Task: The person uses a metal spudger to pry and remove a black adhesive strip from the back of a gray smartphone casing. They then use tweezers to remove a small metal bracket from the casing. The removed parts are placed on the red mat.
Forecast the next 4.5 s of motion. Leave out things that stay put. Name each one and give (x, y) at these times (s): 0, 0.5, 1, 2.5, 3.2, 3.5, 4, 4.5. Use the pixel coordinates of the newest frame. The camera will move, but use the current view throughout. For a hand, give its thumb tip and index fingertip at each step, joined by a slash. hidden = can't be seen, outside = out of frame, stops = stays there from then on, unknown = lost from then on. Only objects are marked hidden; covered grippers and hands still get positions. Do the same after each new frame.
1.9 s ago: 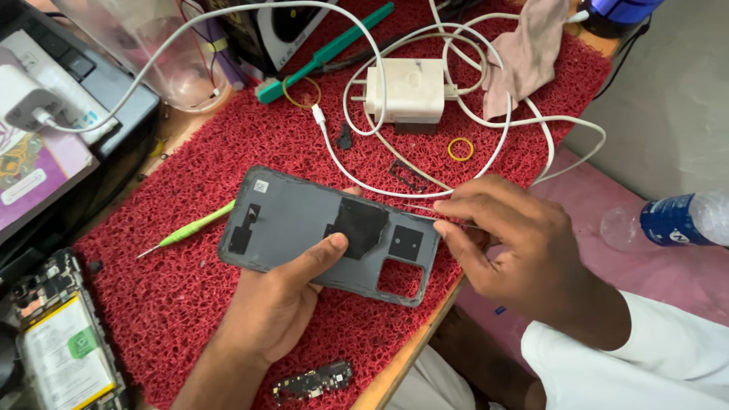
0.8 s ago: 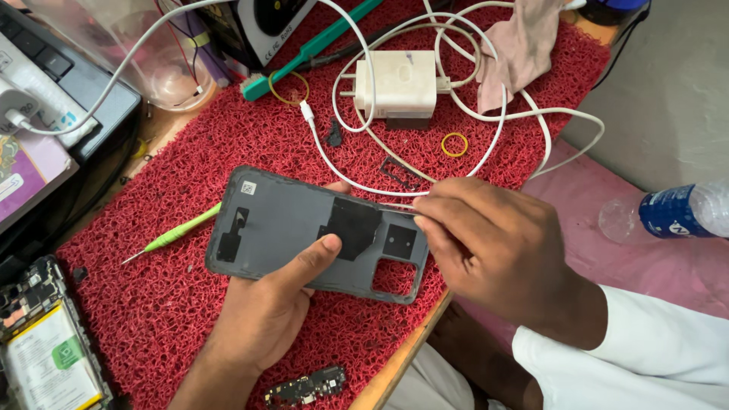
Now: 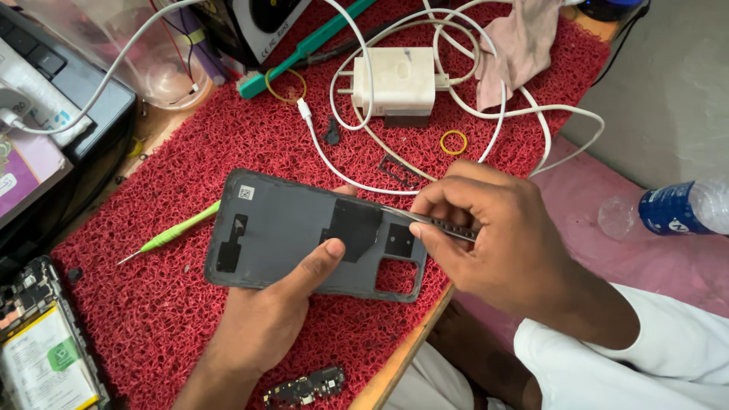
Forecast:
left hand: (336, 241)/(346, 210) (341, 255)/(341, 253) (331, 243)/(340, 208) (336, 248)/(344, 239) (327, 247)/(333, 217) (329, 248)/(334, 218) (332, 251)/(327, 226) (334, 250)/(330, 230)
right hand: (416, 230)/(416, 213) (413, 232)/(412, 220) (402, 226)/(406, 211) (397, 226)/(404, 212) (416, 227)/(401, 199) (405, 230)/(402, 204) (402, 227)/(397, 210) (402, 228)/(397, 210)

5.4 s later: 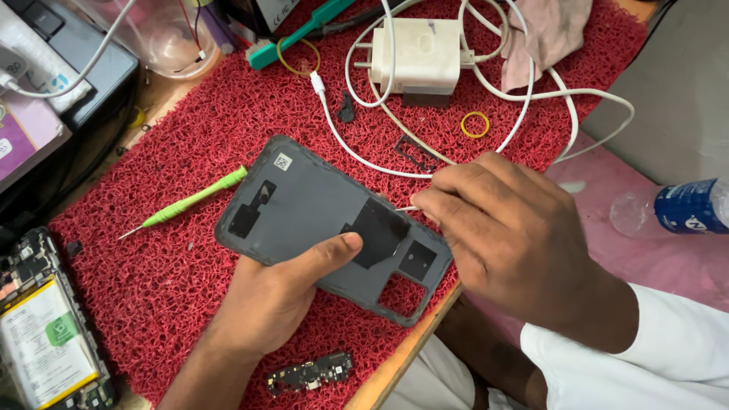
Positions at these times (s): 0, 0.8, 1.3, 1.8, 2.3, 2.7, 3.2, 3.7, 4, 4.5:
metal tweezers: (484, 200) (493, 200) (493, 196) (494, 196) (490, 199) (495, 200) (478, 231) (466, 240) stops
left hand: (347, 241)/(345, 218) (344, 239)/(342, 212) (346, 242)/(343, 217) (349, 247)/(347, 223) (350, 247)/(347, 225) (348, 246)/(345, 225) (350, 248)/(353, 231) (353, 247)/(358, 233) (356, 249)/(362, 237) (359, 251)/(359, 249)
right hand: (443, 216)/(424, 194) (440, 226)/(420, 194) (436, 225)/(420, 201) (433, 233)/(420, 211) (442, 226)/(417, 207) (431, 225)/(428, 206) (432, 236)/(439, 219) (427, 235)/(429, 222) stops

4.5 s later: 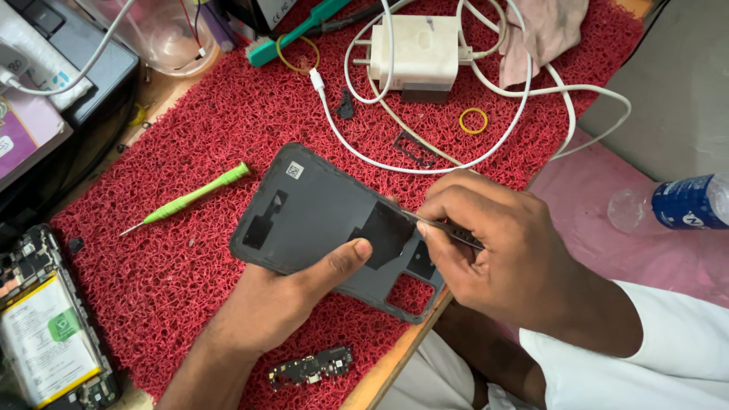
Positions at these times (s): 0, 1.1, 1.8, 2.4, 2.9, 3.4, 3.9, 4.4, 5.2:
metal tweezers: (465, 238) (478, 235) (483, 215) (482, 213) (486, 198) (487, 208) (489, 203) (495, 192) (489, 193)
left hand: (360, 247)/(359, 244) (364, 238)/(375, 211) (363, 242)/(373, 202) (359, 242)/(373, 198) (359, 249)/(359, 175) (358, 247)/(356, 173) (356, 251)/(367, 192) (355, 249)/(358, 226) (356, 241)/(359, 215)
right hand: (423, 231)/(428, 220) (433, 227)/(434, 214) (434, 215)/(425, 197) (436, 225)/(420, 203) (443, 227)/(417, 206) (440, 222)/(416, 209) (438, 237)/(414, 212) (443, 228)/(414, 204) (436, 225)/(413, 206)

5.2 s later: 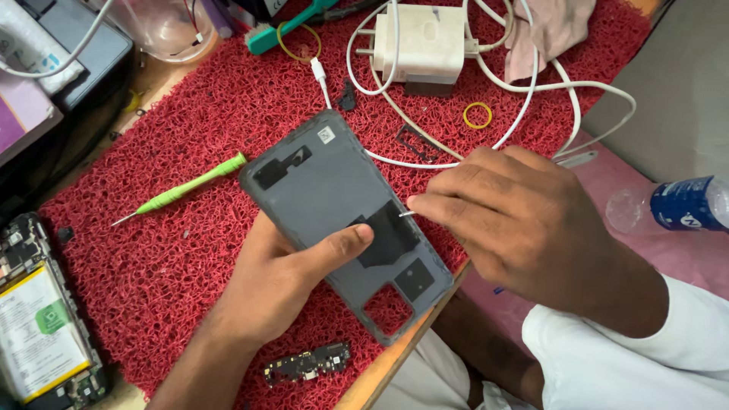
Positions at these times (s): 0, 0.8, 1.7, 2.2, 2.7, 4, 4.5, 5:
gray phone back cover: (349, 227) (340, 208) (344, 224) (368, 218) (394, 189) (257, 203) (267, 197) (273, 194)
metal tweezers: (498, 186) (491, 205) (485, 207) (488, 183) hidden (421, 240) (421, 244) (417, 253)
left hand: (362, 234)/(365, 208) (364, 217)/(356, 194) (363, 218)/(355, 188) (373, 214)/(370, 171) (409, 208)/(405, 152) (295, 242)/(313, 217) (297, 237)/(309, 205) (297, 237)/(315, 210)
right hand: (442, 219)/(420, 198) (429, 239)/(414, 210) (423, 223)/(421, 205) (444, 197)/(441, 181) (514, 161)/(517, 149) (412, 266)/(382, 250) (421, 267)/(378, 257) (409, 275)/(377, 257)

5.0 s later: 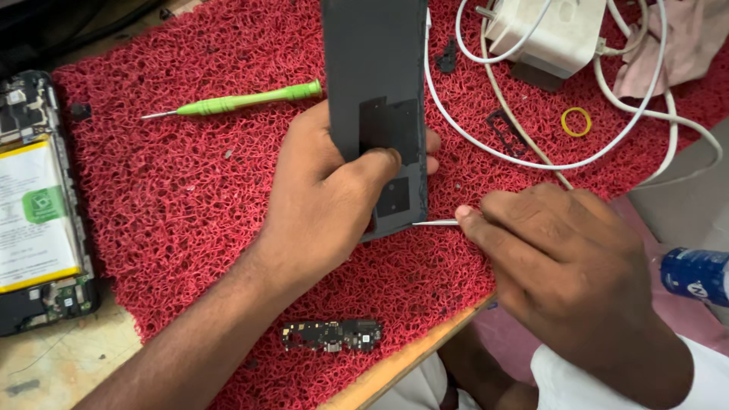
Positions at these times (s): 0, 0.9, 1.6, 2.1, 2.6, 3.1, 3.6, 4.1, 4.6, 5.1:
gray phone back cover: (377, 105) (377, 104) (377, 102) (378, 104) (369, 101) (357, 85) (365, 95) stops
metal tweezers: (513, 221) (509, 223) (506, 223) (501, 220) (530, 220) (530, 221) (526, 218) stops
left hand: (386, 165)/(418, 140) (387, 159)/(419, 134) (384, 161)/(416, 134) (388, 159)/(422, 132) (394, 157)/(420, 131) (397, 137)/(408, 116) (403, 141)/(408, 144) (400, 143)/(406, 150) stops
right hand: (487, 243)/(467, 213) (484, 244)/(463, 217) (478, 247)/(457, 217) (477, 245)/(452, 216) (490, 227)/(488, 208) (495, 224)/(499, 210) (490, 218)/(491, 199) (490, 213)/(497, 202) (486, 221)/(491, 211) (489, 218)/(495, 215)

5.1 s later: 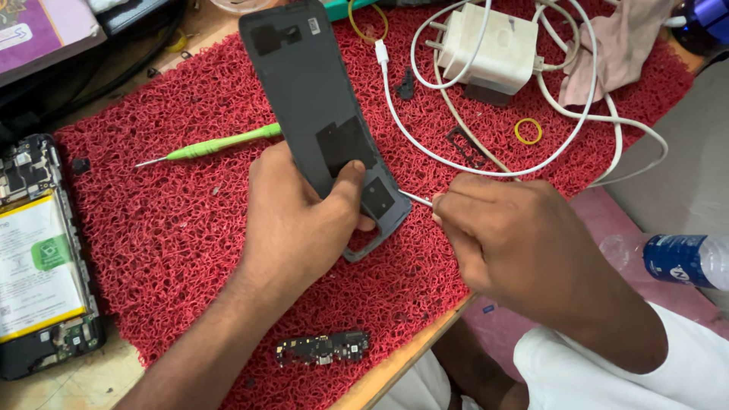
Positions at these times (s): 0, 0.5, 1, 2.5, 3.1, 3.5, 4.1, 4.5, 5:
gray phone back cover: (323, 126) (324, 123) (328, 123) (304, 117) (308, 118) (319, 122) (331, 132) stops
metal tweezers: (476, 224) (474, 218) (473, 218) (473, 212) (498, 187) (508, 194) (514, 197) (516, 192) (512, 187)
left hand: (356, 166)/(363, 170) (358, 166)/(363, 164) (358, 170)/(360, 168) (356, 152)/(362, 148) (359, 154)/(367, 155) (367, 163)/(373, 166) (371, 177)/(374, 186) stops
right hand: (446, 225)/(450, 222) (449, 224)/(451, 220) (443, 220)/(449, 219) (437, 229)/(443, 182) (466, 194)/(449, 170) (451, 203)/(440, 181) (462, 213)/(435, 184) (460, 212)/(435, 189) (455, 211)/(435, 191)

